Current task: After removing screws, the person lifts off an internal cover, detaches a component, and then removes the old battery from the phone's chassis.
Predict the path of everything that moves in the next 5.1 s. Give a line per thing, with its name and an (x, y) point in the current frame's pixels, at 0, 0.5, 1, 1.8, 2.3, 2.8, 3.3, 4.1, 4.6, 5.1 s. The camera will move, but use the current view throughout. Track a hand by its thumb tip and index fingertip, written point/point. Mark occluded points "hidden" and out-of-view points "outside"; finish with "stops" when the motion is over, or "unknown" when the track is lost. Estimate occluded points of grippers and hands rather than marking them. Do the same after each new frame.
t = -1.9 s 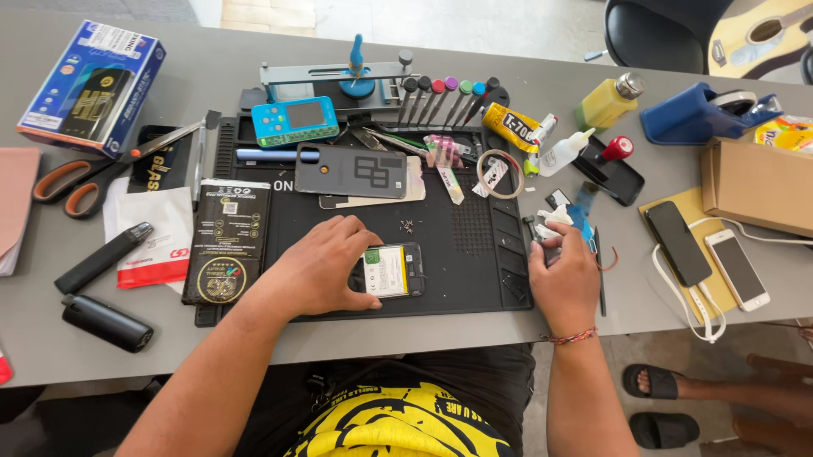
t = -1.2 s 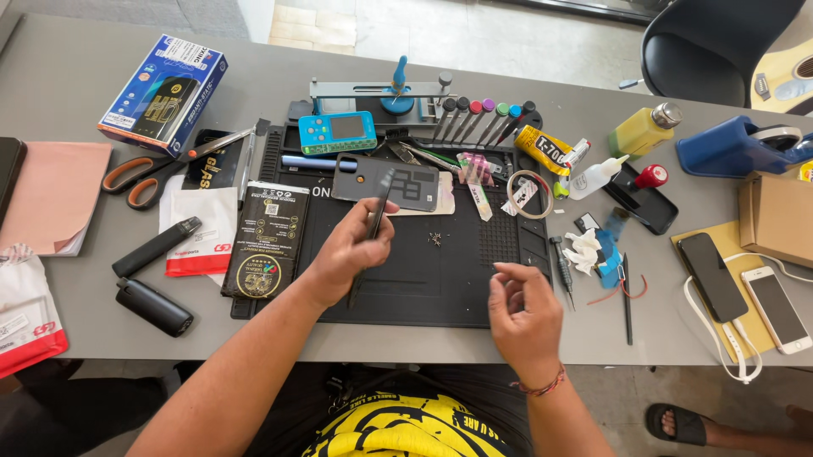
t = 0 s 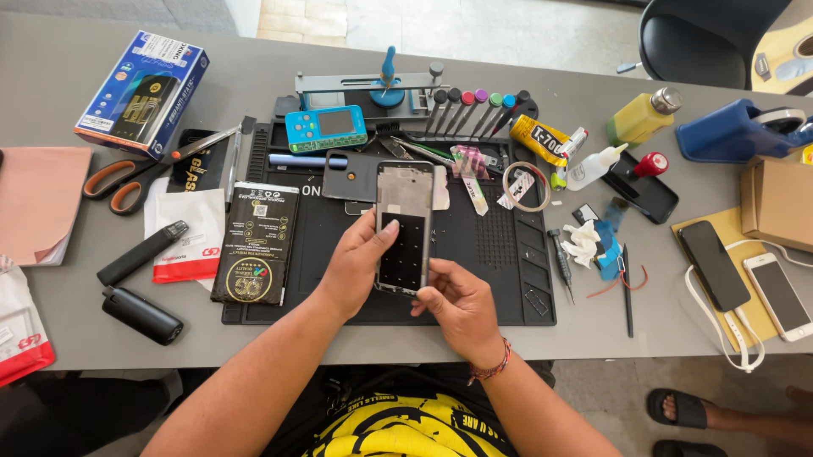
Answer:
opened smartphone chassis: (403, 228) (402, 237) (405, 237) (402, 235) (402, 234) (400, 234) (407, 237) (429, 271) (420, 266) (421, 275)
left hand: (390, 223)/(406, 214) (414, 238)/(406, 230) (419, 239)/(407, 227) (417, 240)/(404, 231) (418, 234)/(406, 228) (417, 236)/(405, 227) (423, 241)/(409, 232) (443, 280)/(431, 263) (439, 289)/(424, 212) (440, 313)/(420, 226)
right hand: (420, 289)/(419, 266) (419, 293)/(413, 272) (417, 296)/(412, 277) (423, 284)/(416, 272) (419, 285)/(415, 264) (419, 287)/(414, 266) (428, 274)/(422, 260) (473, 237)/(470, 209) (444, 271)/(460, 219) (452, 270)/(458, 236)

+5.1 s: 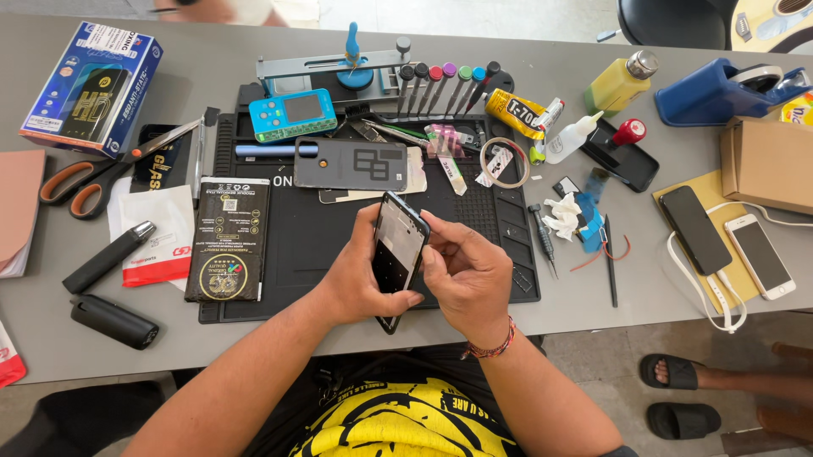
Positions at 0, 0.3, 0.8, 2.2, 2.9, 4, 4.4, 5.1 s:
opened smartphone chassis: (398, 259) (398, 258) (400, 254) (414, 258) (399, 248) (406, 256) (412, 266) (423, 270)
left hand: (418, 296)/(394, 208) (422, 297)/(396, 209) (420, 298)/(391, 209) (416, 306)/(409, 215) (417, 282)/(381, 203) (426, 296)/(390, 215) (420, 304)/(397, 229) (420, 308)/(420, 230)
right hand: (429, 252)/(432, 217) (433, 246)/(432, 221) (441, 255)/(434, 244) (465, 266)/(456, 265) (441, 246)/(436, 229) (456, 254)/(446, 244) (464, 274)/(450, 272) (476, 285)/(464, 278)

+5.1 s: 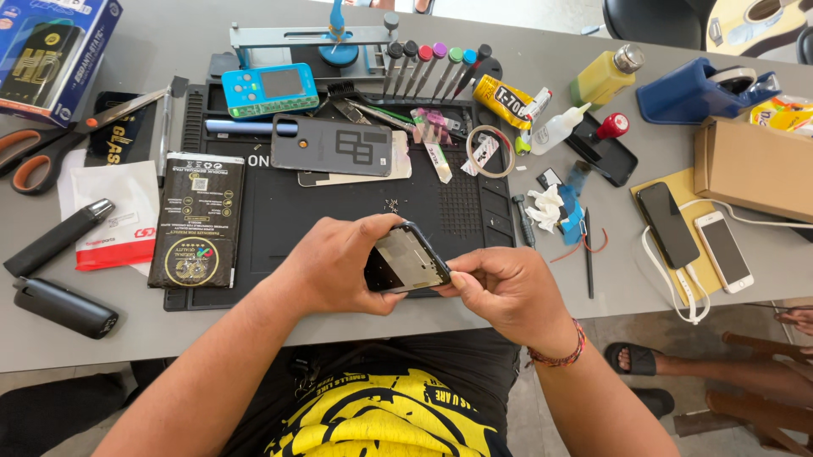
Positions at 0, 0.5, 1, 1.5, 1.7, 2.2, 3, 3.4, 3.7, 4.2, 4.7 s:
opened smartphone chassis: (403, 260) (386, 270) (393, 280) (400, 282) (405, 291) (421, 301) (373, 261) (362, 246) (373, 245) stops
left hand: (398, 298)/(401, 218) (383, 285)/(389, 236) (383, 289)/(401, 247) (383, 289)/(414, 249) (384, 294)/(421, 260) (387, 279)/(433, 277) (345, 266)/(344, 230) (350, 239)/(342, 219) (367, 236)/(353, 216) (381, 241)/(366, 220) (379, 247)/(362, 228)
right hand: (457, 276)/(444, 269) (425, 275)/(414, 266) (427, 275)/(418, 259) (437, 268)/(426, 264) (445, 279)/(434, 277) (457, 294)/(447, 298) (429, 279)/(421, 277) (427, 282)/(420, 276) (428, 280)/(423, 272) (409, 258)/(404, 251) (383, 238)/(378, 225)

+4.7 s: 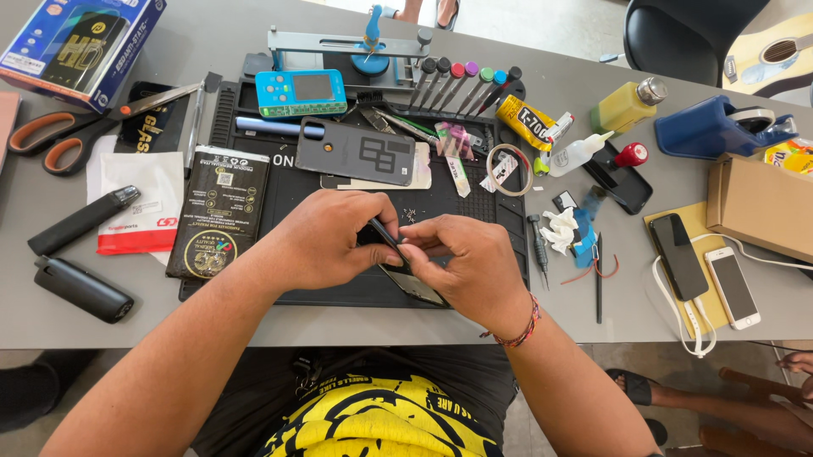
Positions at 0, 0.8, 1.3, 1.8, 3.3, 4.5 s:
opened smartphone chassis: (399, 258) (402, 256) (390, 257) (389, 248) (367, 248) (371, 249)
left hand: (403, 256)/(387, 236) (405, 248)/(394, 228) (384, 241)/(374, 225) (381, 233)/(368, 209) (389, 268)/(340, 188) (389, 277)/(350, 189)
right hand: (407, 247)/(403, 234) (418, 254)/(411, 242) (437, 278)/(423, 274) (429, 275)/(414, 264) (411, 246)/(400, 229) (404, 226)/(397, 219)

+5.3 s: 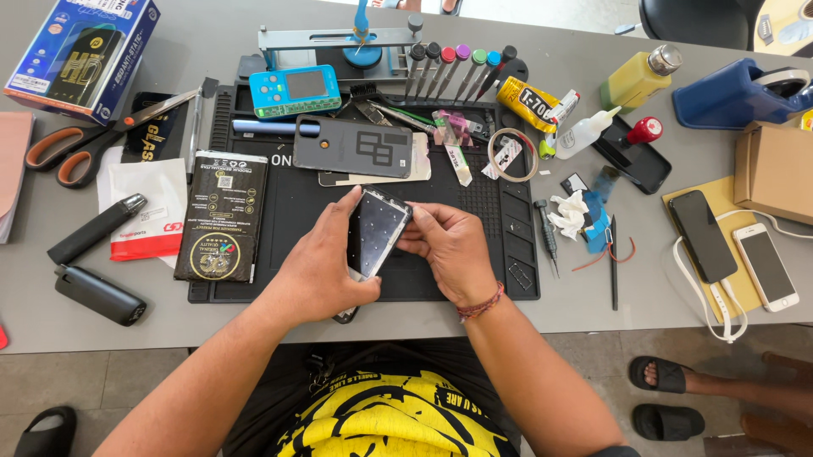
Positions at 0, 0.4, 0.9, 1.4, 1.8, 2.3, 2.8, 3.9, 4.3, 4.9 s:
left hand: (373, 282)/(358, 185) (362, 290)/(381, 190) (349, 290)/(394, 209) (354, 292)/(395, 215) (351, 289)/(387, 209) (360, 281)/(382, 195) (380, 282)/(372, 199) (381, 282)/(372, 194) (379, 284)/(374, 195) (388, 281)/(375, 194)
right hand: (416, 209)/(403, 203) (423, 227)/(411, 222) (420, 225)/(410, 210) (416, 226)/(408, 209) (422, 249)/(408, 229) (426, 235)/(417, 217) (416, 245)/(420, 206) (429, 228)/(417, 219) stops

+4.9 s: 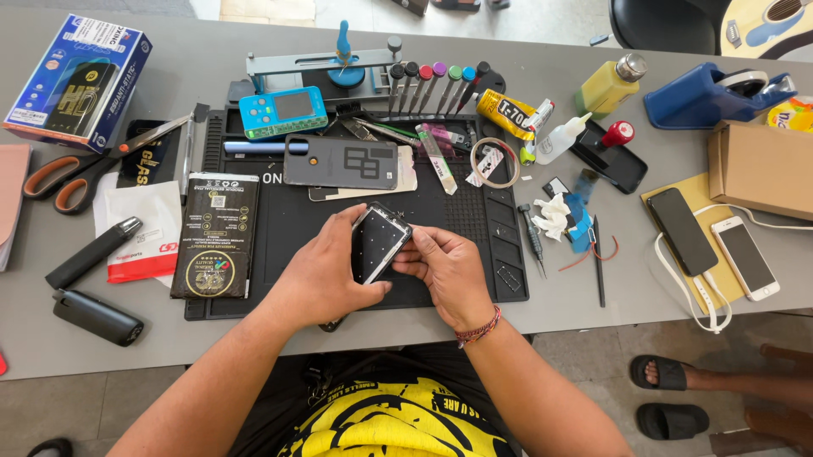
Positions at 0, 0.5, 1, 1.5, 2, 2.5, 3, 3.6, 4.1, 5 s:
opened smartphone chassis: (370, 253) (333, 245) (345, 257) (346, 260) (345, 263) (344, 266) (340, 272) (339, 271) (344, 270) (344, 262)
small black camera lens cover: hidden (355, 196) (354, 202) (354, 209) (356, 214) (356, 215) (353, 219) (355, 217) (432, 208) (445, 233)
left hand: (379, 288)/(363, 205) (340, 239)/(379, 225) (345, 255)/(382, 235) (351, 263)/(384, 240) (347, 275)/(374, 254) (354, 289)/(379, 267) (349, 278)/(377, 258) (348, 276)/(377, 257) (346, 275)/(386, 249) (348, 223)/(385, 227)
right hand: (416, 232)/(403, 228) (396, 237)/(386, 219) (409, 235)/(401, 217) (419, 227)/(412, 215) (386, 237)/(380, 225) (368, 226)/(368, 206) (361, 225)/(362, 203) (362, 224)/(364, 202) (433, 215)/(434, 193) (397, 271)/(399, 246)

